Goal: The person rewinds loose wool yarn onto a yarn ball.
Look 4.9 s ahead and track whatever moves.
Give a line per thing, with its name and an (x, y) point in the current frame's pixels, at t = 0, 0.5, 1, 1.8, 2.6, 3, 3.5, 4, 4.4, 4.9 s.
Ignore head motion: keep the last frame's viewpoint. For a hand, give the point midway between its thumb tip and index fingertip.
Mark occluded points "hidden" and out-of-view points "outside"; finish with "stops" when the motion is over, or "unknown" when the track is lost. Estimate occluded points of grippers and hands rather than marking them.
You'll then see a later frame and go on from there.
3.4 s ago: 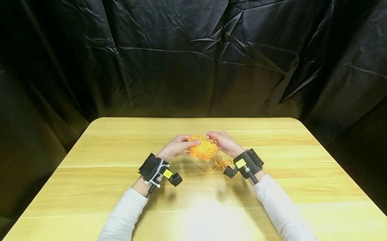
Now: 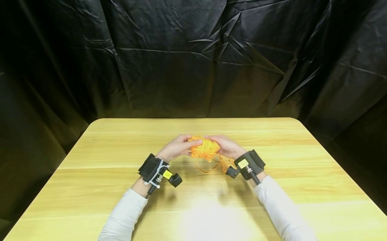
orange yarn ball: (204, 148) (200, 145) (199, 137) (204, 146) (194, 152) (187, 150) (183, 147) (197, 151) stops
left hand: (197, 143) (195, 142) (192, 134) (197, 140) (189, 148) (182, 144) (179, 142) (192, 146) (193, 148) (193, 144)
right hand: (201, 141) (201, 137) (199, 144) (200, 156) (216, 135) (245, 125) (259, 139) (206, 143) (206, 147) (202, 144)

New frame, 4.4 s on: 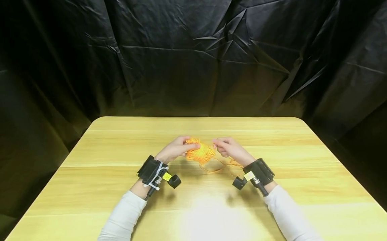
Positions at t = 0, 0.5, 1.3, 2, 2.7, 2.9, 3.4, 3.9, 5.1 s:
orange yarn ball: (200, 151) (200, 149) (200, 148) (206, 152) (205, 140) (203, 139) (199, 139) (205, 147) (207, 144)
left hand: (196, 147) (196, 143) (196, 145) (201, 148) (198, 136) (196, 135) (193, 136) (201, 141) (201, 140)
right hand: (209, 147) (205, 143) (208, 149) (209, 147) (198, 153) (196, 155) (197, 155) (202, 141) (207, 143)

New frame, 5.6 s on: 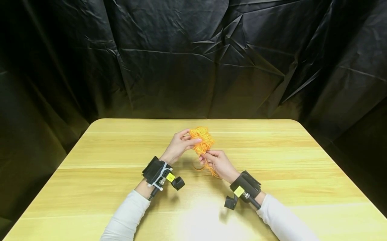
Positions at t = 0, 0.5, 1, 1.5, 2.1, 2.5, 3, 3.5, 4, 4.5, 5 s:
orange yarn ball: (201, 140) (200, 140) (203, 146) (206, 149) (206, 145) (203, 139) (200, 137) (201, 143) (207, 150) (207, 146) (202, 137)
left hand: (195, 136) (195, 136) (198, 141) (201, 147) (200, 143) (197, 137) (195, 135) (198, 140) (202, 148) (200, 143) (195, 134)
right hand: (197, 156) (198, 156) (201, 145) (205, 130) (206, 143) (200, 153) (194, 161) (201, 147) (204, 133) (205, 139) (197, 152)

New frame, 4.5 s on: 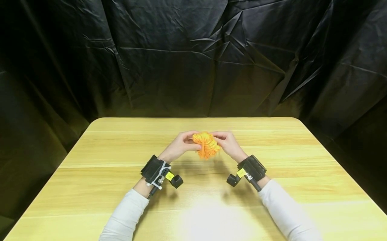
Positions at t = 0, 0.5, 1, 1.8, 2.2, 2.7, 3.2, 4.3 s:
orange yarn ball: (206, 145) (202, 136) (198, 132) (202, 135) (201, 135) (201, 140) (206, 148) (201, 136)
left hand: (199, 142) (195, 133) (191, 130) (195, 132) (194, 133) (196, 138) (200, 144) (194, 134)
right hand: (205, 138) (197, 151) (193, 161) (197, 153) (193, 152) (198, 150) (203, 132) (195, 152)

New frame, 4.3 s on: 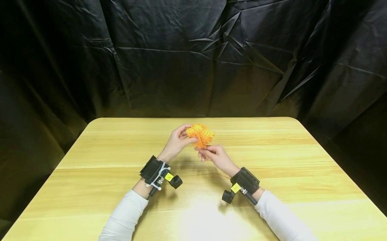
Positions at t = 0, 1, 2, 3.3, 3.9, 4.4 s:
orange yarn ball: (200, 136) (198, 140) (204, 142) (203, 144) (205, 147) hidden
left hand: (193, 134) (194, 137) (198, 140) (197, 141) (199, 145) unknown
right hand: (194, 152) (200, 146) (204, 142) (202, 139) (204, 136) unknown

